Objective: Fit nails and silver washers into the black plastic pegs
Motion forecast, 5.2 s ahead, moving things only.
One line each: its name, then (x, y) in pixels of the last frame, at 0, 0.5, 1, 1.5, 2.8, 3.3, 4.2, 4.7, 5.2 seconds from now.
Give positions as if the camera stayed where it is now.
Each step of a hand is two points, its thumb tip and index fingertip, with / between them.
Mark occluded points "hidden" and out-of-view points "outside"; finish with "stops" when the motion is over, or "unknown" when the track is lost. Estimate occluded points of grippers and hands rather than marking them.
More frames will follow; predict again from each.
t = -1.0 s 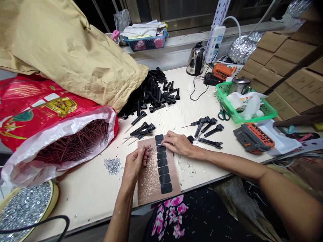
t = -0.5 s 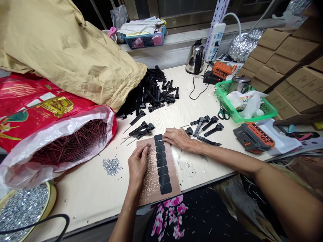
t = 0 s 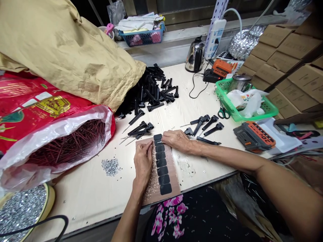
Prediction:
black plastic peg with nail: (187, 132) (189, 132) (191, 136) (188, 133) (194, 145) (171, 152) (154, 156) (136, 160) (146, 155)
left hand: (151, 146)/(152, 141) (146, 145)/(147, 141) (146, 145)/(146, 141) (145, 145)/(145, 141) (150, 148)/(151, 143) (144, 161)/(148, 156) (99, 172)/(101, 171) (102, 173)/(105, 169) (115, 166)/(115, 162)
right hand: (162, 141)/(166, 142) (167, 146)/(168, 148) (169, 155)/(171, 160) (164, 144)/(167, 146) (165, 150)/(162, 150) (159, 155)/(158, 156) (144, 162)/(139, 162) (123, 168)/(115, 167) (133, 161)/(125, 160)

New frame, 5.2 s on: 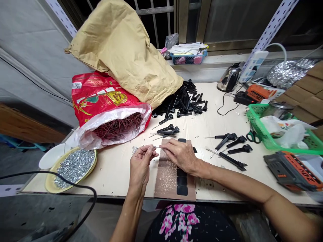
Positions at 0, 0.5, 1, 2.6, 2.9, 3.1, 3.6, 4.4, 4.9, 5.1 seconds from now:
black plastic peg with nail: (177, 149) (196, 148) (197, 148) (209, 147) (210, 157) (214, 155) (218, 153) (226, 149) stops
black plastic peg with nail: (170, 131) (170, 131) (170, 131) (170, 131) (170, 131) (170, 131) (169, 134) (171, 142) (160, 155) (161, 154)
left hand: (155, 148)/(152, 146) (162, 147)/(160, 145) (164, 145)/(161, 144) unknown
right hand: (166, 150)/(160, 147) (169, 148)/(170, 149) (169, 146)/(170, 147) (190, 155)/(190, 162) (186, 164)/(188, 167) (191, 159)/(191, 159) (165, 134)/(167, 133) (164, 143)/(163, 143) (153, 157)/(149, 156) (154, 156)/(151, 155)

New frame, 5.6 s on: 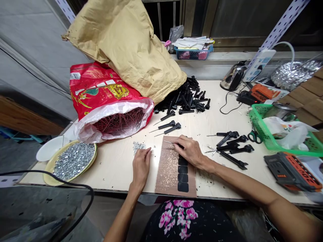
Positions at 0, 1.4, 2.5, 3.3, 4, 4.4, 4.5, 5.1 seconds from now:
black plastic peg with nail: (180, 146) (180, 149) (176, 146) (184, 144) (200, 143) (200, 146) stops
left hand: (150, 151)/(152, 148) (151, 151)/(154, 152) (159, 144)/(160, 144) (165, 142)/(166, 142) (167, 145)/(168, 146) (168, 145)/(168, 145) (168, 145)/(169, 145) (180, 146)/(182, 143)
right hand: (176, 144)/(172, 143) (176, 148)/(173, 147) (172, 146)/(169, 144) (176, 143)/(173, 143) (177, 144)/(176, 146) (174, 144)/(176, 145) (174, 145)/(174, 145) (191, 144)/(190, 144)

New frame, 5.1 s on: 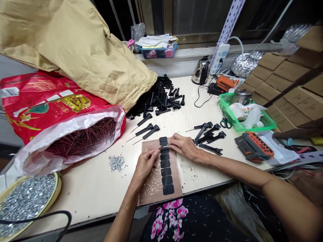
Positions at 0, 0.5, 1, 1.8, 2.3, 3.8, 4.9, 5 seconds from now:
black plastic peg with nail: (179, 145) (192, 152) (192, 148) (185, 148) (190, 138) hidden hidden hidden
black plastic peg with nail: (150, 132) (150, 132) (150, 132) (150, 132) (150, 132) (150, 137) (139, 160) (141, 157)
left hand: (158, 151)/(161, 147) (151, 148)/(152, 145) (150, 149)/(151, 147) (149, 150)/(152, 147) (149, 149)/(151, 147) (120, 172)/(124, 166) (114, 169)/(116, 168) (118, 166)/(119, 165)
right hand: (169, 147)/(169, 146) (172, 155)/(173, 159) (170, 154)/(173, 160) (175, 149)/(177, 152) (169, 146)/(169, 147) (142, 142)/(143, 142) (131, 165)/(127, 164) (133, 163)/(129, 162)

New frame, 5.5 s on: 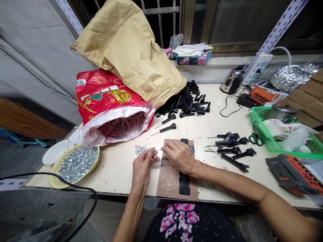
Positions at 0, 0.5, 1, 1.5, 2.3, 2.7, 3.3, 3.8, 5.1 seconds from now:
black plastic peg with nail: (190, 149) (193, 150) (195, 149) (197, 146) (198, 151) (198, 151) (199, 150) (200, 147) (216, 151)
left hand: (154, 151)/(154, 149) (157, 151)/(157, 149) (160, 150)/(160, 150) (163, 151)/(163, 152) (165, 151)/(164, 151) (165, 151)/(165, 152) (166, 150)/(166, 154) (168, 149)/(166, 156) (171, 147)/(173, 154)
right hand: (165, 151)/(163, 151) (166, 151)/(167, 151) (168, 151)/(168, 151) (171, 150)/(171, 151) (170, 150)/(173, 151) (171, 151)/(173, 152) (172, 150)/(174, 152) (173, 149)/(174, 151) (190, 154)/(191, 157)

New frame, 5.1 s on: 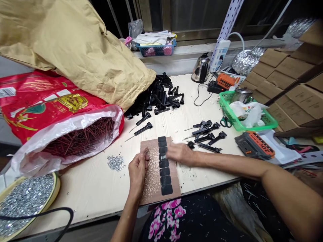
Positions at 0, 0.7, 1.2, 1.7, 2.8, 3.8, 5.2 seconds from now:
black plastic peg with nail: (190, 146) (189, 153) (188, 145) hidden hidden hidden hidden
black plastic peg with nail: (143, 129) (143, 129) (143, 129) (144, 132) (136, 158) (173, 149) (190, 155)
left hand: (145, 152)/(150, 158) (143, 153)/(148, 160) (143, 154)/(147, 161) (133, 163)/(137, 158) (109, 166)/(112, 167) (133, 156)/(134, 153) (146, 150)/(145, 145)
right hand: (168, 154)/(170, 156) (167, 169)/(172, 169) (176, 148)/(180, 149) (136, 139)/(137, 138) (129, 162)/(122, 162) (144, 155)/(146, 155) (169, 161)/(171, 166)

